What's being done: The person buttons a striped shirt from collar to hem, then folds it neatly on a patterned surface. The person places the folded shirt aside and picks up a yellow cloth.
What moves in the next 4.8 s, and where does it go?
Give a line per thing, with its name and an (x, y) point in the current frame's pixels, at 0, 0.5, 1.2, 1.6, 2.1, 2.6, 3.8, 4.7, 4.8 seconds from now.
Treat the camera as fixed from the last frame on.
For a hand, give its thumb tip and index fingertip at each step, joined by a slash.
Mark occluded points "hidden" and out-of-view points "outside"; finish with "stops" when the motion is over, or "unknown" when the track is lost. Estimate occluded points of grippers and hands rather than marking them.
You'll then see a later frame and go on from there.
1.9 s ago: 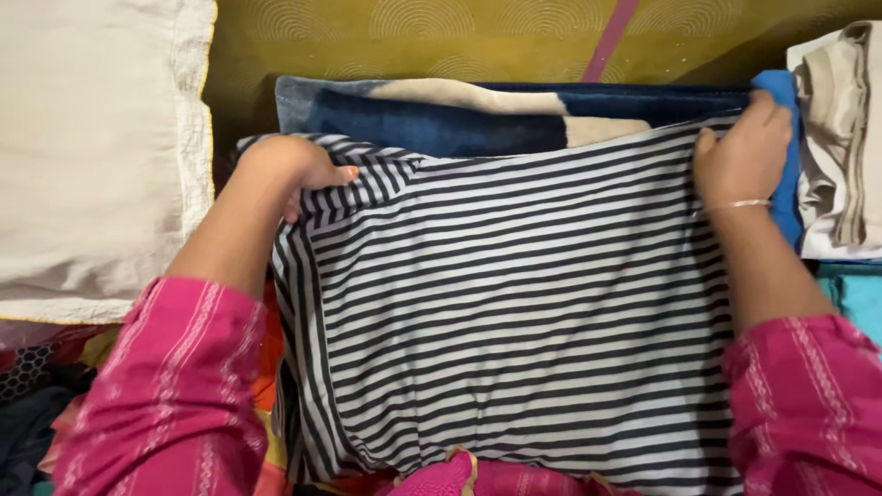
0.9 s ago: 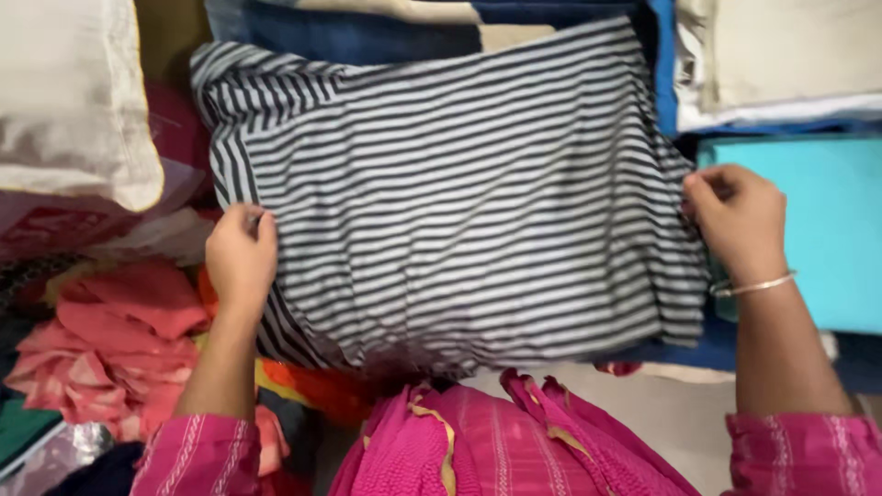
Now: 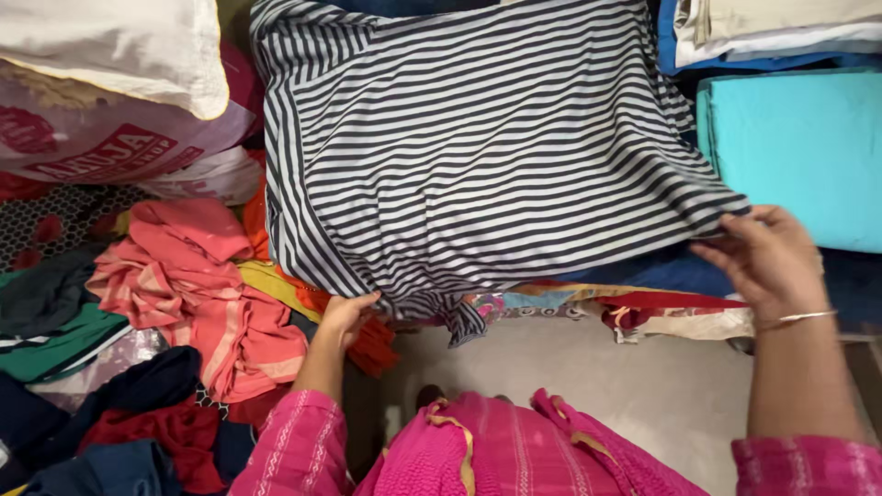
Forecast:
black and white striped shirt: (475, 154) (496, 172) (503, 186) (476, 155) (483, 150) (475, 131) (476, 126) stops
left hand: (376, 296)/(369, 282) (346, 338)/(347, 330) (308, 339)/(294, 313) (231, 235)/(228, 212) (360, 175)/(346, 151) (486, 229)/(493, 203) (491, 222)/(492, 211) (486, 221)/(489, 210) (489, 229)/(494, 217)
right hand: (728, 219)/(737, 215) (750, 244)/(752, 251) (756, 252)/(772, 216) (753, 149)/(742, 135) (722, 139)/(744, 134) (698, 196)/(724, 200) (799, 135)/(793, 130) (839, 74)/(834, 74) (826, 102)/(821, 109)

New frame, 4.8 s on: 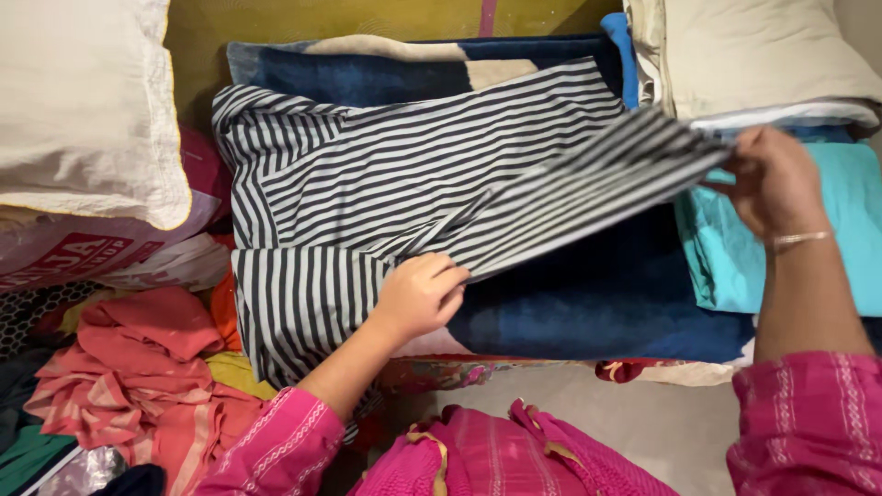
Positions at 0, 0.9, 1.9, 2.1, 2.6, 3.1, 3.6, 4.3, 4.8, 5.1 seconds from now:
black and white striped shirt: (434, 186) (451, 216) (444, 209) (434, 229) (428, 224) (428, 215) (422, 213) (437, 210) stops
left hand: (461, 289)/(464, 277) (491, 286)/(481, 240) (335, 376)/(351, 378) (354, 327)/(375, 319) (263, 343)/(208, 336) (244, 338)/(188, 319) (208, 307)/(200, 304) (253, 289)/(249, 271) (230, 282)/(224, 270) (237, 276)/(230, 267)
right hand: (744, 151)/(740, 156) (609, 226)/(619, 189) (383, 394)/(385, 382) (376, 386)/(370, 353) (412, 240)/(405, 229) (477, 216)/(435, 190) (534, 246)/(488, 198) (540, 166)/(542, 174) (540, 190)/(552, 207) (520, 182)/(518, 177)

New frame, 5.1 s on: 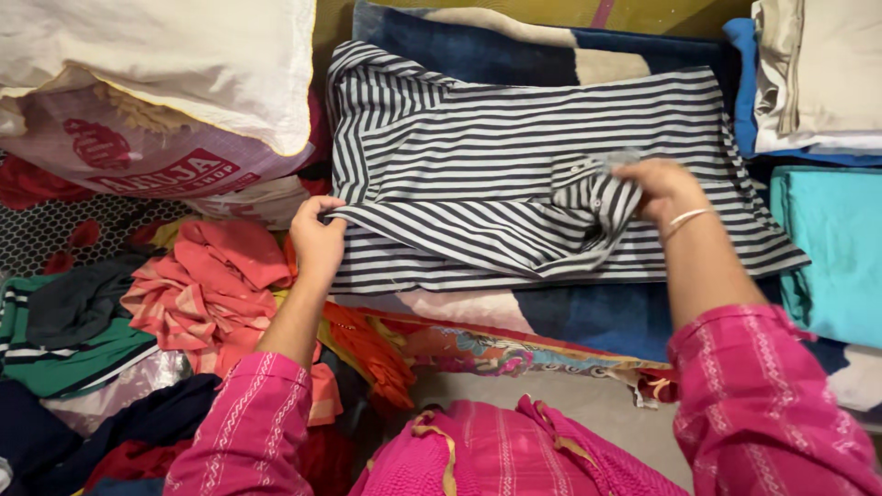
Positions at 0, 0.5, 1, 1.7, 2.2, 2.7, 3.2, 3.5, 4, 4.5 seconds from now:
left hand: (341, 213)/(338, 203) (339, 213)/(332, 203) (484, 235)/(491, 227) (431, 208)/(444, 201) (384, 231)/(386, 229) (358, 250)/(359, 248) (347, 242)/(356, 234) (354, 250)/(355, 241) (344, 263)/(299, 255) (314, 214)/(311, 212)
right hand: (613, 171)/(610, 167) (748, 126)/(782, 105) outside (812, 127)/(813, 110) (771, 198)/(780, 189) (746, 218)/(761, 196) (738, 176)/(739, 177) (744, 192)/(769, 183) (657, 222)/(664, 191) (628, 184)/(637, 180)

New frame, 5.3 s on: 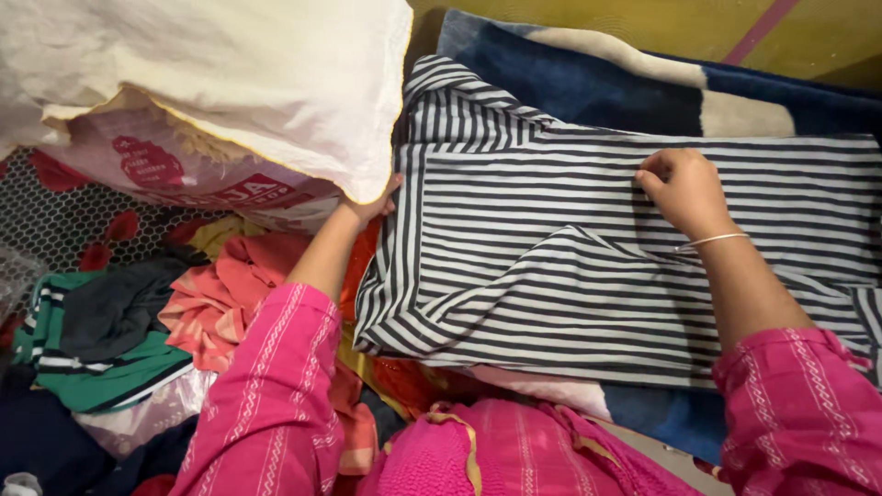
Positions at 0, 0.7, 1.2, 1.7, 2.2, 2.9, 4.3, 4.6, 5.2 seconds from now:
black and white striped shirt: (620, 248) (591, 265) (585, 248) (589, 256) (607, 269) (596, 282) (587, 283) (609, 296) (578, 282)
left hand: (399, 177)/(394, 184) (505, 157)/(530, 120) (501, 133)/(509, 117) (503, 138)/(509, 123) (507, 191)/(518, 180) (544, 304)/(530, 293) (603, 281)/(602, 229) (517, 264)/(527, 244) (389, 239)/(388, 229)
right hand: (639, 175)/(644, 171) (793, 185)/(789, 135) (780, 181)/(754, 186) (810, 170)/(803, 132) (835, 172)/(828, 167) (814, 287)/(809, 260) (735, 247)/(766, 205) (716, 221)/(728, 205) (462, 141)/(492, 120)

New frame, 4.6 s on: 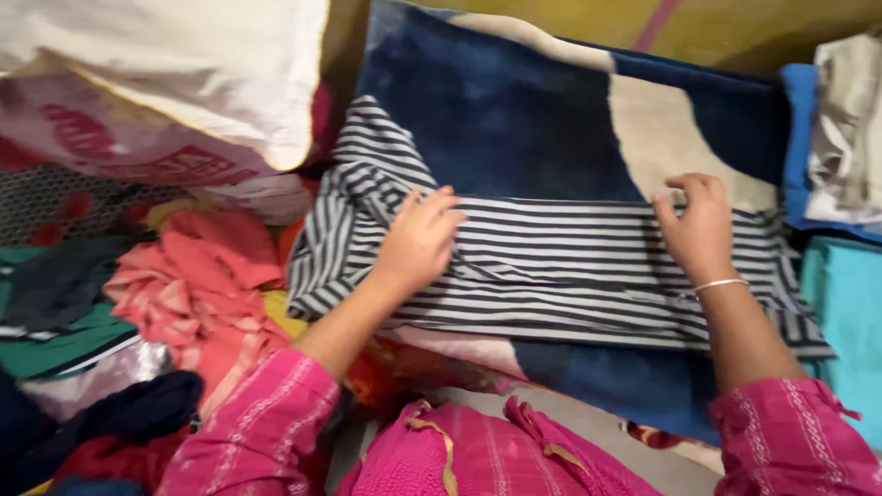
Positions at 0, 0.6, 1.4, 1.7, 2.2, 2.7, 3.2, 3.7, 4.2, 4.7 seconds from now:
black and white striped shirt: (544, 269) (523, 258) (516, 249) (531, 257) (548, 253) (553, 250) (542, 237) (547, 246) (550, 245) (563, 246)
left hand: (451, 234)/(459, 213) (343, 211)/(346, 202) (339, 187)/(342, 183) (334, 185)/(333, 176) (347, 172)/(339, 183) (365, 171)/(356, 168) (354, 163)/(359, 155) (335, 180)/(343, 175) (333, 178)/(341, 168) (335, 185)/(343, 175)
right hand: (656, 199)/(669, 184) (415, 116)/(447, 97) (559, 95)/(543, 81) (611, 273)/(579, 250) (585, 243)/(579, 248) (637, 265)/(648, 249) (541, 199)/(586, 187) (712, 160)/(723, 147) (756, 257)/(742, 242) (855, 209)/(830, 179)

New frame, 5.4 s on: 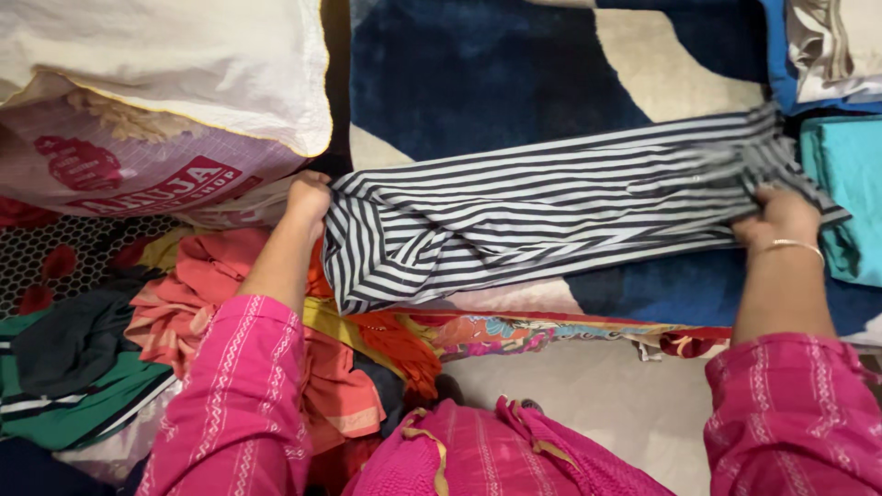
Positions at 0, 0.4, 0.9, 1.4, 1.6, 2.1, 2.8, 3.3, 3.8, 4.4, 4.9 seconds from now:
black and white striped shirt: (572, 204) (574, 203) (570, 199) (560, 197) (567, 197) (608, 193) (676, 172) (662, 166) (590, 200) (595, 200) (603, 184)
left hand: (325, 191)/(332, 178) (333, 182)/(334, 168) (342, 173)/(346, 159) (326, 182)/(340, 198) (343, 208)/(359, 221) (435, 99)/(452, 105) (542, 170)/(536, 180) (511, 140)/(510, 131) (455, 134)/(450, 148) (452, 124)/(453, 143) (496, 180)/(481, 162)
right hand: (758, 179)/(753, 171) (547, 240)/(552, 229) (498, 253)/(501, 258) (419, 302)/(431, 221) (421, 310)/(426, 225) (488, 202)/(465, 208) (776, 179)/(728, 155) (748, 182)/(730, 160) (783, 189)/(785, 190) (720, 126)/(734, 128) (513, 239)/(539, 177)

